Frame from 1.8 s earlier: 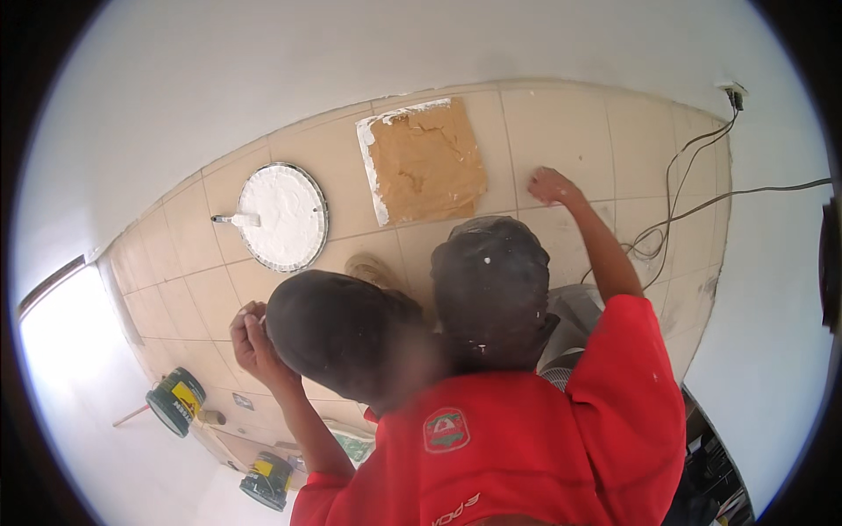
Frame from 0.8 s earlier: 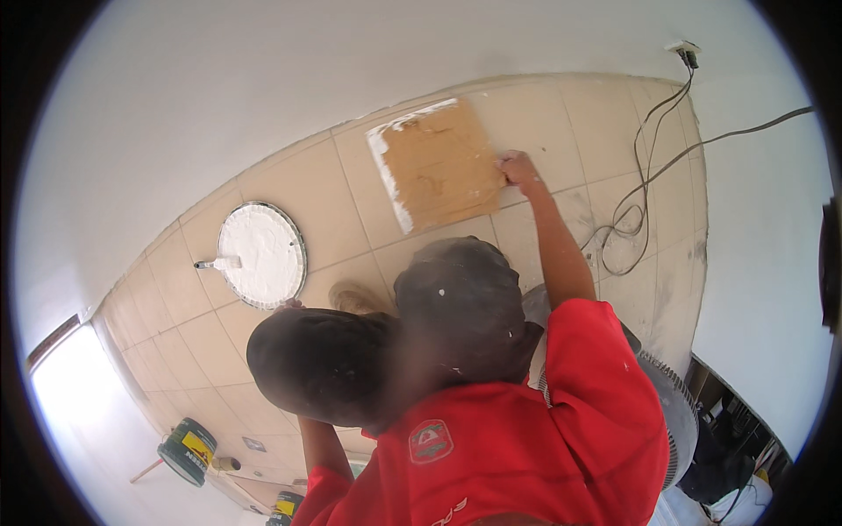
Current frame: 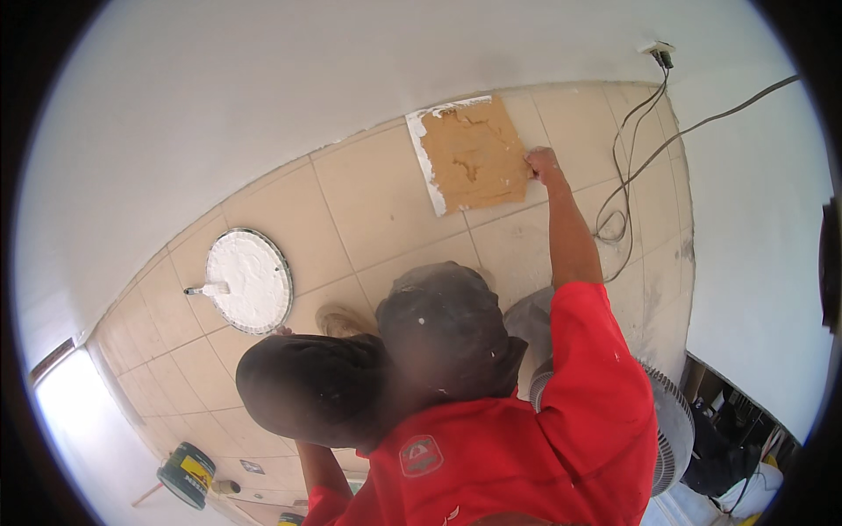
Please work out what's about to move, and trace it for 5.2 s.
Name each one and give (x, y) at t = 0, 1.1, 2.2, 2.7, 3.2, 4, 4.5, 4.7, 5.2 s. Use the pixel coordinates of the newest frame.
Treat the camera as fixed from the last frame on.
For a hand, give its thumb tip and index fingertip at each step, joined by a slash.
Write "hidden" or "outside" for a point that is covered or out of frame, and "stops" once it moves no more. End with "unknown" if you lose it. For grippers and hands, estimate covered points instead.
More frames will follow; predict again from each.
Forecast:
paint-stained brown cardboard sheet: (468, 155) (472, 154) (355, 166) stops
open bucket of white paint: (249, 281) (249, 281) (225, 298) (227, 286) (278, 271) (280, 257) stops
paintbrush with dark handle: (207, 289) (207, 289) (207, 289) (207, 289) (207, 289) (223, 288) (190, 299) (217, 278) (234, 259)
left hand: (297, 363)/(282, 336) (270, 347)/(276, 346) (228, 328)/(241, 316) (225, 317)/(245, 307) (266, 309)/(276, 307) (226, 291)/(221, 281) (224, 277)/(222, 272) (216, 292)/(215, 285) (269, 335)/(270, 332)
right hand: (523, 154)/(522, 157) (537, 149)/(542, 155) (277, 229)/(279, 216) (279, 207)/(289, 196) (324, 194)/(329, 184) (274, 259)/(270, 246) (235, 275)/(233, 261) (259, 255)/(260, 242) (286, 225)/(280, 209)

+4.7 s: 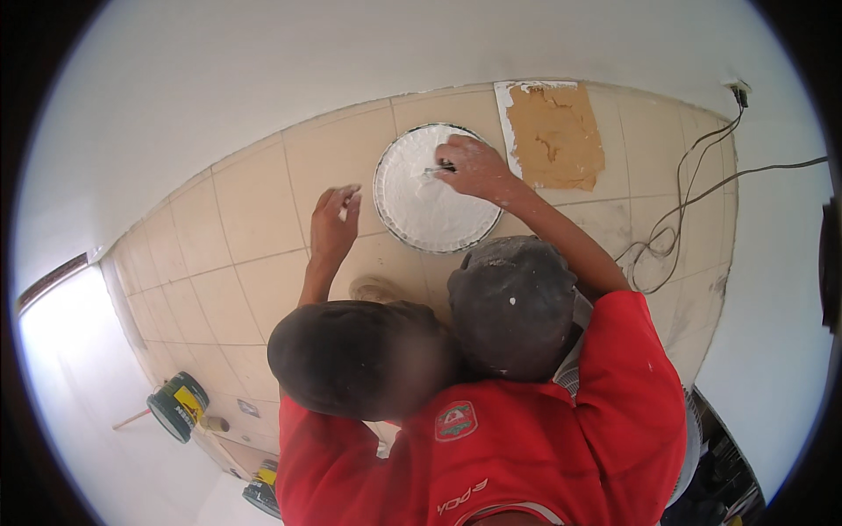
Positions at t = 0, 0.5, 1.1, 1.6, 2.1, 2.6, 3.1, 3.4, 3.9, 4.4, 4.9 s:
paintbrush with dark handle: (439, 168) (452, 160) (464, 166) (481, 146) (496, 161) (515, 159) (552, 129) (584, 120) (550, 111) (580, 111) (593, 110)
left hand: (360, 199)/(359, 192) (373, 273)/(372, 271) (393, 265)/(391, 267) (393, 263)/(395, 263) (392, 277)/(389, 271) (369, 279)/(361, 269) (263, 330)/(243, 284) (310, 345)/(264, 286) (312, 350)/(260, 290) (318, 347)/(265, 283) (312, 351)/(263, 289)
right hand: (439, 174)/(443, 162) (481, 155)/(479, 139) (492, 158)/(496, 146) (518, 159)/(524, 147) (527, 170)/(531, 158) (528, 168)/(533, 173) (555, 150)/(552, 157) (577, 141)/(577, 146) (541, 132)/(545, 137) (565, 126)/(569, 131) (577, 125)/(581, 133)

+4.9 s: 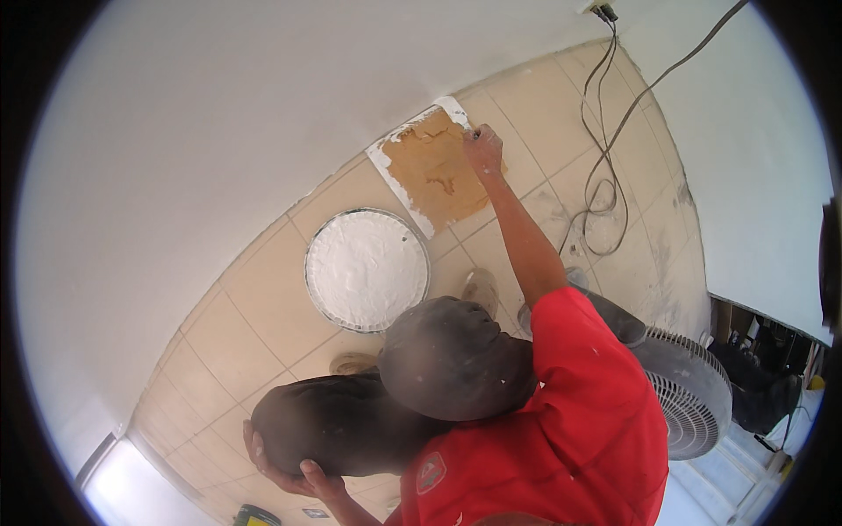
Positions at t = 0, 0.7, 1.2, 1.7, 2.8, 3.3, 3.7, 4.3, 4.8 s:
paintbrush with dark handle: (462, 120) (437, 137) (447, 139) (446, 140) (428, 144) (423, 148) (395, 165) (384, 170) (379, 168)
left hand: (305, 465)/(256, 434) (305, 460)/(256, 428) (337, 319)/(336, 293) (420, 172)/(395, 154) (352, 208)/(345, 206) (349, 209)/(344, 210) (347, 206)/(342, 206) (342, 210)/(337, 208) (325, 204)/(320, 202)
right hand: (464, 132)/(472, 137) (441, 152)/(450, 151) (460, 157)/(468, 163) (464, 160)/(471, 163) (432, 164)/(444, 166) (428, 169)/(439, 171) (406, 174)/(417, 175) (399, 181)/(410, 180) (392, 182)/(403, 177)

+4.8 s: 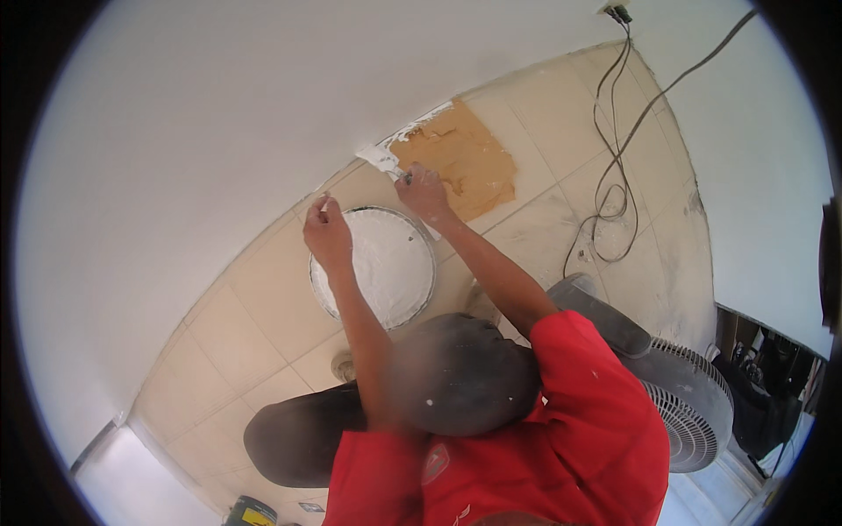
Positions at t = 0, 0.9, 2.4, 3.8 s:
paintbrush with dark handle: (387, 164) (466, 124) (492, 110) (537, 132)
left hand: (330, 200)/(325, 197) (321, 197)/(316, 190) (314, 195)/(310, 186) (400, 193)/(395, 198)
right hand: (400, 179)/(410, 174) (470, 138)/(480, 141) (493, 126)/(501, 132) (530, 156)/(532, 167)

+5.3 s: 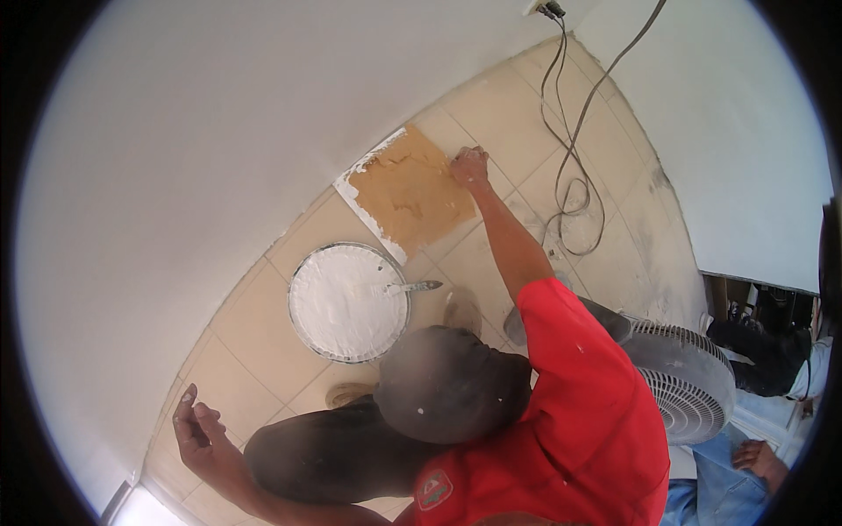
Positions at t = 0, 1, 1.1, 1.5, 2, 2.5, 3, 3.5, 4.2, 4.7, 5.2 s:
paint-stained brown cardboard sheet: (407, 192) (460, 148) (464, 149) (458, 148) (464, 142) (462, 141) (435, 164) (435, 164) (435, 164) (435, 164) (425, 154)
open bucket of white paint: (350, 302) (350, 302) (350, 302) (350, 302) (350, 302) (350, 302) (350, 302) (353, 301) (334, 293) stops
left hand: (197, 409)/(192, 391) (195, 383)/(186, 365) (196, 378)/(186, 360) (193, 384)/(182, 367) (192, 383)/(183, 366) (174, 401)/(167, 386) (293, 360)/(304, 357) (298, 337)/(313, 332) (299, 338)/(310, 330) (281, 343)/(289, 336) (305, 353)/(306, 349)
right hand: (451, 161)/(461, 156) (499, 127)/(510, 122) (502, 124)/(512, 120) (499, 128)/(509, 126) (502, 123)/(510, 120) (499, 116)/(505, 113) (415, 254)/(423, 252) (426, 267)/(437, 260) (493, 191)/(492, 197) (473, 194)/(476, 200) (485, 148)/(500, 142)

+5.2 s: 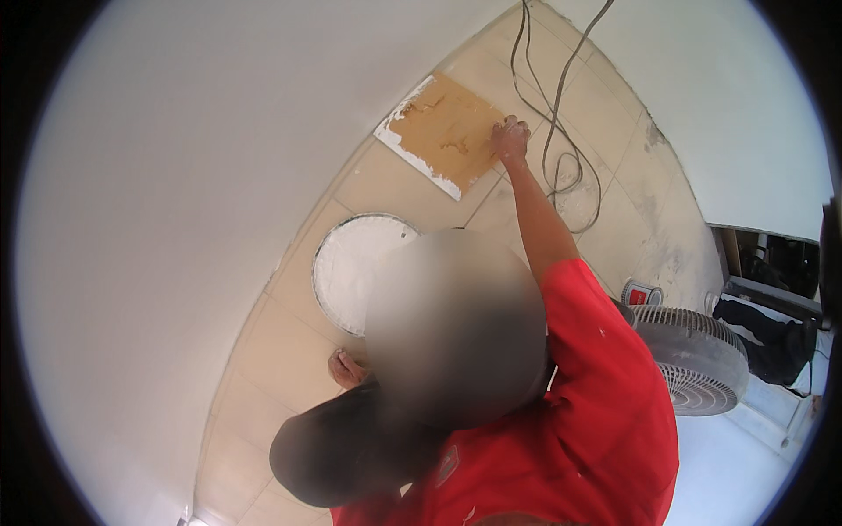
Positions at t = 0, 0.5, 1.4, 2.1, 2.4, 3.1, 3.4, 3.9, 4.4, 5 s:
paintbrush with dark handle: (445, 246) (445, 246) (445, 246) (403, 236) (396, 234) (419, 217) (427, 167) (459, 95) (442, 96) (454, 85)
right hand: (490, 129)/(502, 123) (497, 114)/(508, 113) (443, 133)/(448, 127) (429, 225)/(416, 221) (418, 223)/(416, 218) (443, 203)/(442, 196) (454, 165)/(458, 165) (470, 110)/(478, 107) (451, 110)/(460, 109) (460, 99)/(469, 98)

